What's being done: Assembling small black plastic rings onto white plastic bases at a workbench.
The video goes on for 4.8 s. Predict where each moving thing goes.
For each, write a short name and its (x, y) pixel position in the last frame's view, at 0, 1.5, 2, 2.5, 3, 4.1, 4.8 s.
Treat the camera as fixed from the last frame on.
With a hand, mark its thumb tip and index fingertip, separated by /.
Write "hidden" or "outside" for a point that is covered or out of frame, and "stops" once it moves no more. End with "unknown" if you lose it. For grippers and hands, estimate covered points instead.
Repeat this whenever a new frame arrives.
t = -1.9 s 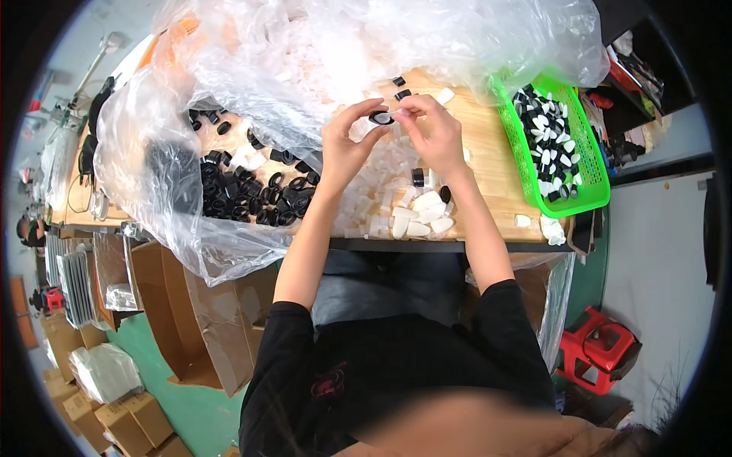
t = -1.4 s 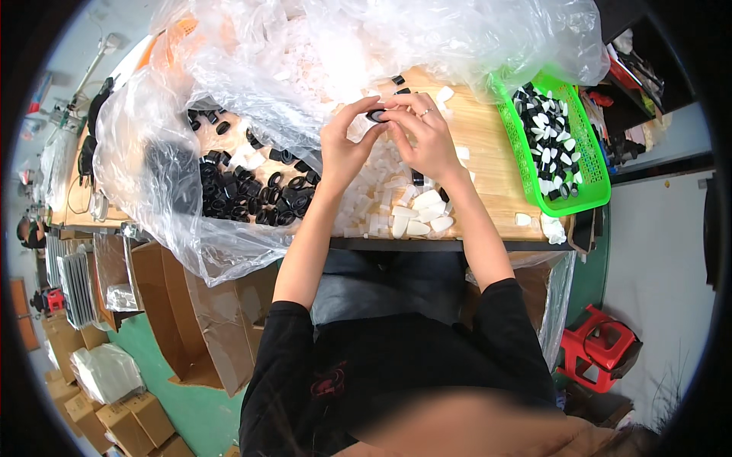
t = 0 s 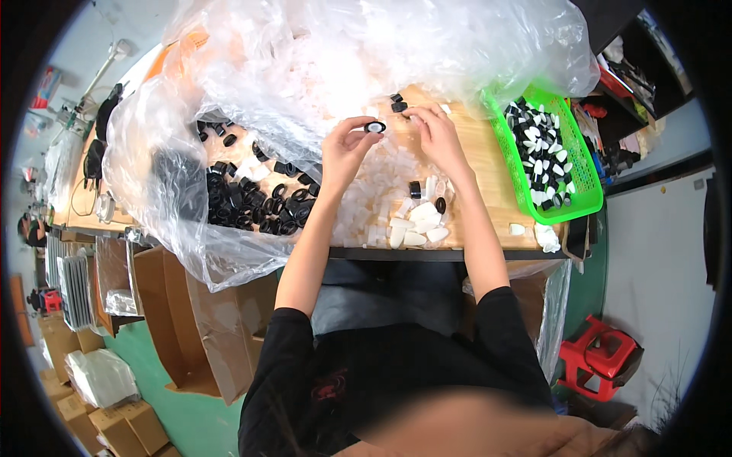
black ring with white base: (374, 127) (474, 98) hidden hidden hidden hidden hidden
black plastic ring: hidden hidden (270, 166) (383, 119) (379, 121) (386, 124) (392, 119)
white plastic base: (445, 109) (445, 109) (445, 109) (428, 121) (400, 117) (397, 123) (380, 123)
left hand: (376, 136)/(373, 121) (334, 140)/(329, 137) (279, 160)/(275, 161) (381, 126)/(382, 107) (372, 124)/(378, 111) (381, 129)/(383, 109) (380, 127)/(380, 130)
right hand: (419, 126)/(407, 116) (480, 103)/(483, 100) (447, 115)/(445, 111) (439, 122)/(431, 108) (405, 123)/(408, 114) (386, 133)/(406, 112) (393, 130)/(398, 121)

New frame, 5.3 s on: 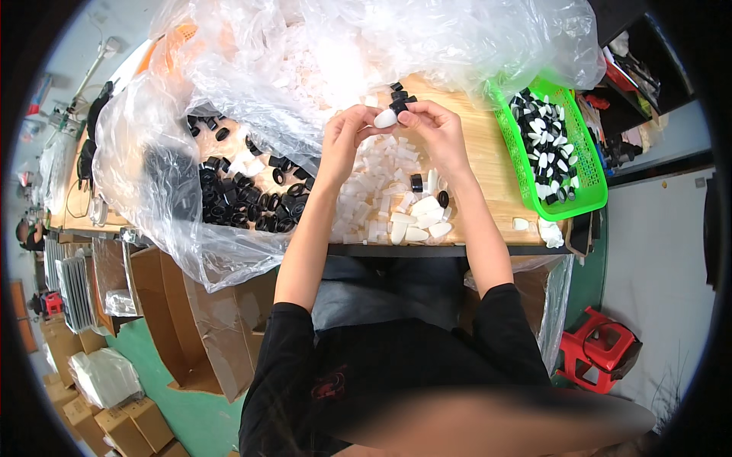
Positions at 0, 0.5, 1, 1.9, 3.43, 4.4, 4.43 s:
black plastic ring: (398, 107) (395, 109) (379, 110) (383, 117) (368, 108) (388, 118) (389, 119)
white plastic base: (385, 119) (385, 118) (377, 118) (383, 121) (366, 110) hidden hidden
left hand: (371, 114)/(377, 118) (384, 120)/(384, 126) (379, 116)/(378, 110) (390, 129)/(384, 110) (372, 117)/(363, 104) (386, 123)/(386, 112) (386, 123)/(386, 112)
right hand: (400, 118)/(400, 110) (399, 118)/(399, 112) (410, 108)/(405, 107) (396, 118)/(393, 114) (450, 159)/(446, 155) (392, 129)/(392, 114) (393, 128)/(392, 114)

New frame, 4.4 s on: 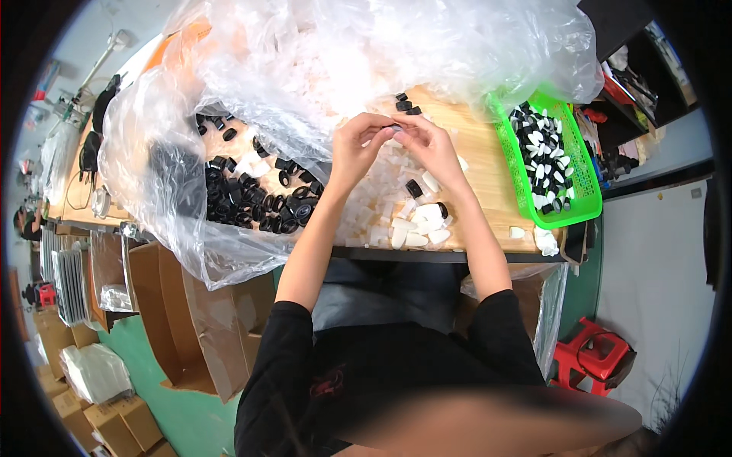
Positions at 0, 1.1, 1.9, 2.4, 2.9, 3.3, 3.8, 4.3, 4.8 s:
black plastic ring: (393, 128) (541, 150) hidden hidden hidden hidden hidden hidden hidden
white plastic base: (388, 130) (388, 130) (394, 127) (394, 117) (390, 123) (388, 121) (398, 119) (380, 126) (365, 121)
left hand: (391, 132)/(391, 121) (285, 181)/(279, 183) (376, 122)/(377, 107) (372, 128)/(375, 112) (375, 129)/(378, 112) (375, 130)/(380, 113) (375, 130)/(377, 111) (373, 131)/(376, 114) (362, 122)/(364, 120)
right hand: (397, 137)/(397, 123) (539, 143)/(541, 135) (401, 126)/(402, 122) (395, 123)/(404, 115) (388, 128)/(397, 123) (387, 128)/(396, 123) (386, 130)/(406, 114) stops

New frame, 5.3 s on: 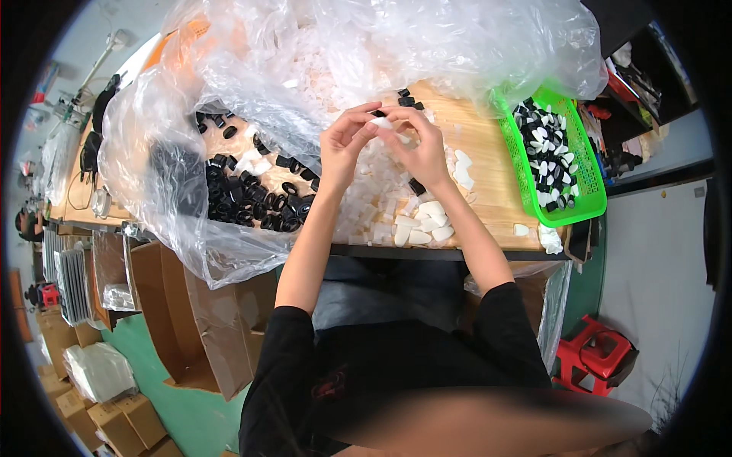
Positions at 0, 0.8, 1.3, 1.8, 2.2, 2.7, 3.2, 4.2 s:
white plastic base: (381, 122) (391, 120) (389, 120) (391, 124) (397, 115) (379, 124) stops
left hand: (372, 125)/(376, 120) (375, 128)/(377, 111) (369, 126)/(373, 112) (371, 126)/(370, 110) (364, 124)/(354, 111) (376, 124)/(377, 122) (374, 122)/(379, 124) (383, 130)/(377, 115)
right hand: (384, 130)/(388, 118) (390, 125)/(398, 121) (383, 133)/(399, 120) (380, 136)/(395, 122) (389, 127)/(400, 121) (390, 128)/(392, 118) (395, 124)/(393, 116) (408, 116)/(402, 121)

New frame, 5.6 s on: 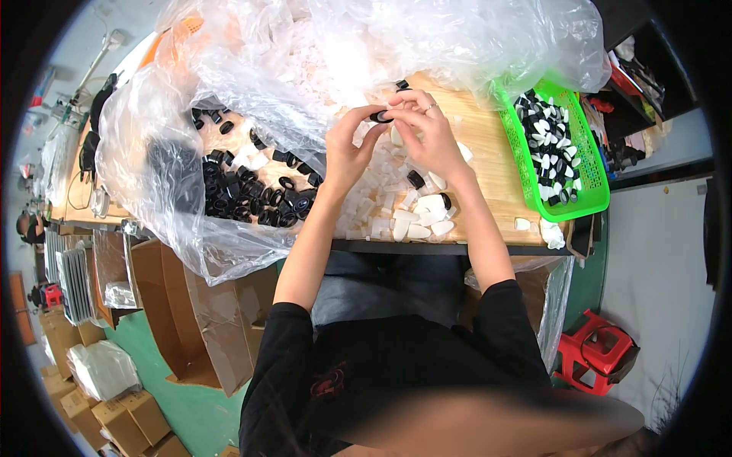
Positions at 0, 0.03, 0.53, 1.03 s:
right hand: (398, 123)/(390, 115) (400, 123)/(391, 114) (462, 128)/(460, 126) (425, 162)/(425, 157)

